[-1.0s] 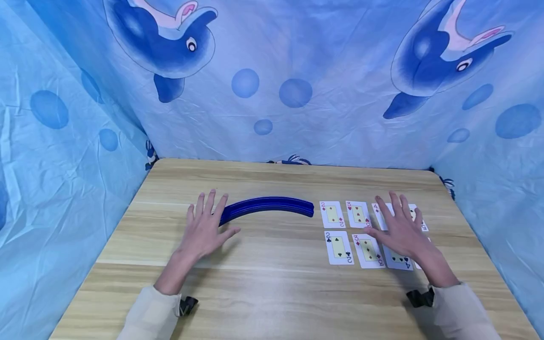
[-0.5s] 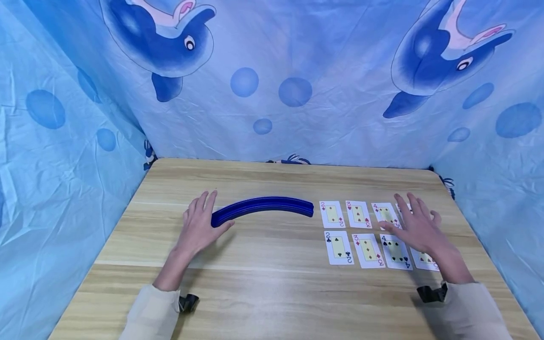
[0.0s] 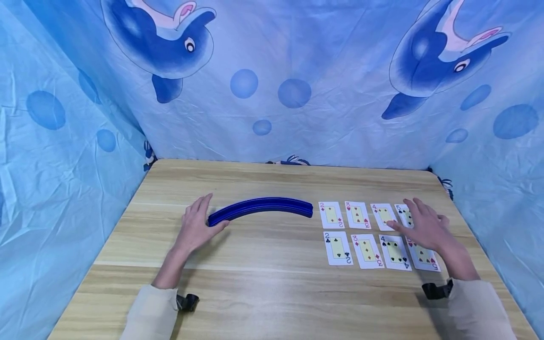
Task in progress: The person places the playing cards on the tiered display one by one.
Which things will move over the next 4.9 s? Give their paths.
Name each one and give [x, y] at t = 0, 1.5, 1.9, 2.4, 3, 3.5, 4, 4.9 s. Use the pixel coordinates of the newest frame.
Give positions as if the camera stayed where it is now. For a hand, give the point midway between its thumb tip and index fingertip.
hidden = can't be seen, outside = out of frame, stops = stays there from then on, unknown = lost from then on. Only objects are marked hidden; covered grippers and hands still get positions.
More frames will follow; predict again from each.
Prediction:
five of spades playing card: [407, 216] [407, 216] [407, 216] [407, 216] [407, 216] [408, 216] [412, 214] [418, 214]
left hand: [213, 209] [208, 221] [209, 223] stops
right hand: [396, 211] [404, 221] [404, 222] [404, 222] [405, 221] [404, 220] [409, 214] [420, 212]

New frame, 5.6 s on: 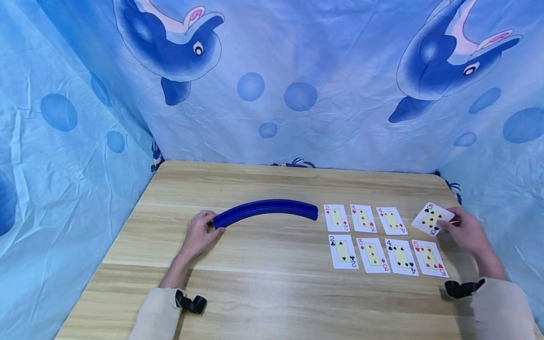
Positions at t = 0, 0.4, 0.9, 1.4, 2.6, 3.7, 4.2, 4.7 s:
five of spades playing card: [433, 220] [426, 217] [411, 210] [387, 209] [350, 202] [312, 198] [295, 197] [281, 196]
right hand: [440, 218] [433, 215] [418, 212] [391, 210] [352, 205] [317, 200] [298, 199] [283, 197]

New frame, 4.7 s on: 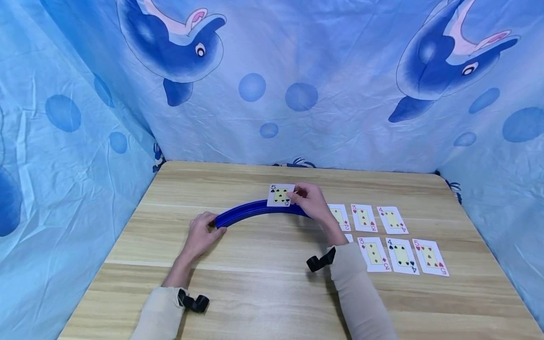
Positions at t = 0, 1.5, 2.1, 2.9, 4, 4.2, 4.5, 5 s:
five of spades playing card: [281, 195] [236, 198] [230, 204] stops
right hand: [284, 196] [236, 194] [230, 200] [230, 194] [270, 203] [281, 208] [298, 212] [324, 217]

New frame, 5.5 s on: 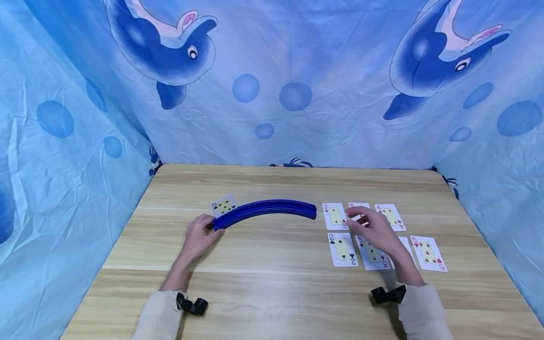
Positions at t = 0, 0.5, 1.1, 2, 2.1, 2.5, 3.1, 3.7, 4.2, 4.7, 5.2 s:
right hand: [344, 219] [371, 219] [399, 219] [421, 237] [422, 238] [421, 247] [419, 255] [419, 255] [420, 255] [423, 247] [429, 249]

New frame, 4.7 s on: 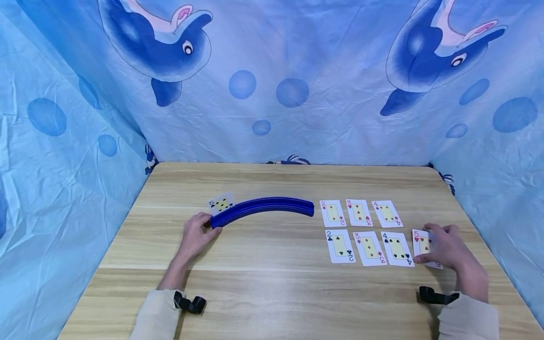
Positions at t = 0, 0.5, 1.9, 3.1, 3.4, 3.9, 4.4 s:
five of hearts playing card: [425, 246] [430, 243] [432, 231] [371, 211] [353, 205] [323, 197] [295, 196]
right hand: [419, 243] [426, 245] [439, 227] [376, 208] [357, 201] [325, 193] [297, 191]

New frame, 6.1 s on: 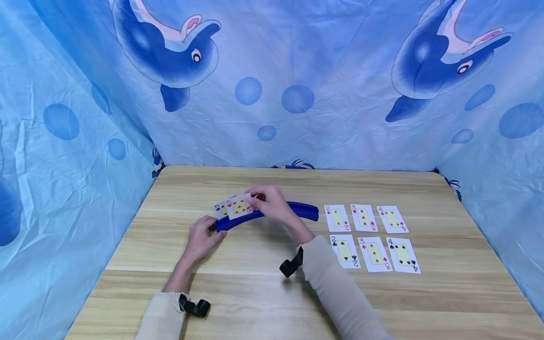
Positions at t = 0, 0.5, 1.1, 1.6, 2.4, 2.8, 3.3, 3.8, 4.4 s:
five of hearts playing card: [240, 206] [230, 212] [229, 216] stops
right hand: [239, 199] [230, 205] [228, 210] [228, 211] [240, 201] [251, 204] [278, 210] [297, 211] [321, 211]

